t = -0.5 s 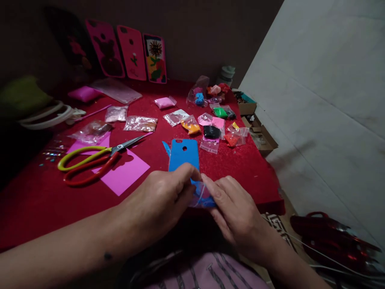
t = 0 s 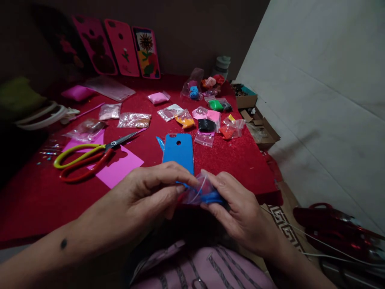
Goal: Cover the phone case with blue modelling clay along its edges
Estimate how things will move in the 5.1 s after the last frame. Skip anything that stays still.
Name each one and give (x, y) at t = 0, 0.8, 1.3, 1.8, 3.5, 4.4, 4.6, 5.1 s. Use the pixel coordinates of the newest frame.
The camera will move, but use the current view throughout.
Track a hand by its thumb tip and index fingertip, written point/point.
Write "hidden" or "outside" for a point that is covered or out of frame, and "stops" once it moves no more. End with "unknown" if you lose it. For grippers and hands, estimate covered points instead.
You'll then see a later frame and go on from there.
clear zip bag of blue clay: (203, 193) (210, 215) (206, 224) (204, 215) (206, 205) (208, 207) (209, 208) (207, 205)
left hand: (185, 188)/(203, 189) (190, 230)/(200, 232) (189, 251)/(197, 251) (187, 239)/(201, 238) (181, 215)/(206, 205) (199, 213)/(214, 213) (201, 217)/(218, 214) (198, 208)/(209, 207)
right hand: (208, 199)/(198, 172) (208, 228)/(197, 194) (205, 242)/(189, 204) (212, 204)/(208, 203) (215, 213)/(211, 189) (207, 215)/(213, 197) (207, 212)/(211, 196) (208, 211)/(206, 191)

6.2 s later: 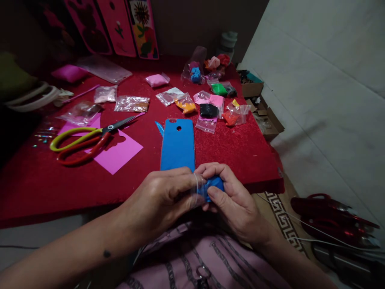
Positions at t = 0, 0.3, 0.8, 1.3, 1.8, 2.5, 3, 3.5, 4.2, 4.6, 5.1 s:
clear zip bag of blue clay: (209, 189) (209, 190) (206, 187) (207, 184) (218, 169) (229, 134) (218, 130) hidden hidden hidden hidden
small piece of blue modelling clay: hidden hidden hidden hidden (186, 168) (190, 109) (179, 108) (187, 103) (196, 98) (193, 104) (197, 102)
left hand: (202, 196)/(209, 200) (206, 196)/(215, 202) (204, 199)/(206, 203) (199, 190)/(204, 191) (192, 172)/(187, 182) (189, 110)/(189, 123) (185, 116)/(181, 113) (179, 120)/(179, 123) (161, 101)/(151, 107) (163, 103)/(153, 112) (162, 102)/(150, 111)
right hand: (208, 187)/(204, 180) (210, 185)/(207, 180) (211, 183)/(213, 177) (210, 182)/(216, 175) (216, 169)/(229, 170) (226, 130)/(230, 127) (204, 117)/(197, 108) (177, 119)/(168, 108) (193, 99)/(192, 97) (193, 95)/(190, 104) (196, 94)/(191, 100)

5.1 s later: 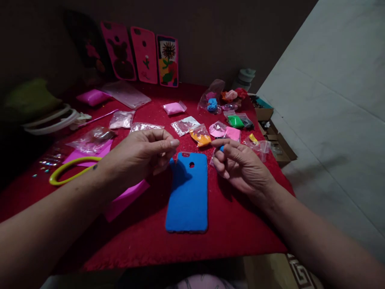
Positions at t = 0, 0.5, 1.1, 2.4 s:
left hand: (182, 145)/(168, 153) (183, 145)/(169, 151) (183, 146)/(168, 149) (182, 146)/(180, 149)
right hand: (223, 143)/(215, 145) (220, 151)/(219, 143) (219, 147)/(214, 138) (217, 154)/(214, 145)

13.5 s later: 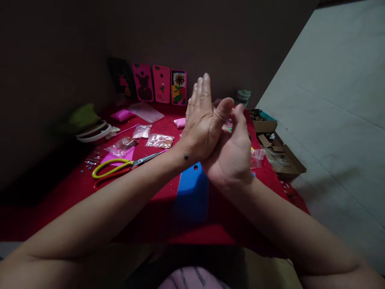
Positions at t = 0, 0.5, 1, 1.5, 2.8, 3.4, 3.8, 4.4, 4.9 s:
small piece of blue modelling clay: hidden (205, 145) (217, 144) (216, 144) (211, 165) (205, 159) (202, 154) stops
left hand: (236, 96)/(213, 77) (195, 90)/(198, 94) (220, 107)/(210, 93) (221, 109)/(205, 97) (206, 165)/(210, 167) (208, 165)/(209, 162) (205, 158)/(203, 156) (203, 161)/(202, 157) (201, 160)/(201, 159)
right hand: (236, 107)/(212, 90) (223, 127)/(199, 124) (232, 119)/(194, 111) (241, 125)/(200, 112) (237, 149)/(215, 148) (204, 157)/(208, 161) (204, 154)/(206, 155) (202, 156)/(205, 156) (202, 156)/(207, 154)

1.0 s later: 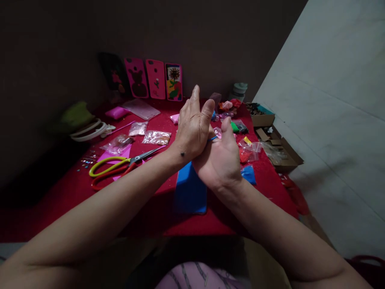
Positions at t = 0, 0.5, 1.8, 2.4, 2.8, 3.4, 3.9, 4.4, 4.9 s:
small piece of blue modelling clay: (212, 138) (212, 137) (207, 159) (201, 153) (198, 149) (196, 152) stops
left hand: (214, 99)/(204, 86) (215, 101)/(199, 90) (202, 159)/(207, 161) (204, 159)/(205, 156) (201, 152)/(200, 151) (199, 156)/(199, 151) (197, 155)/(198, 154) stops
right hand: (226, 112)/(188, 105) (236, 117)/(194, 106) (232, 142)/(211, 142) (200, 151)/(203, 155) (200, 148)/(202, 149) (198, 151)/(201, 150) stops

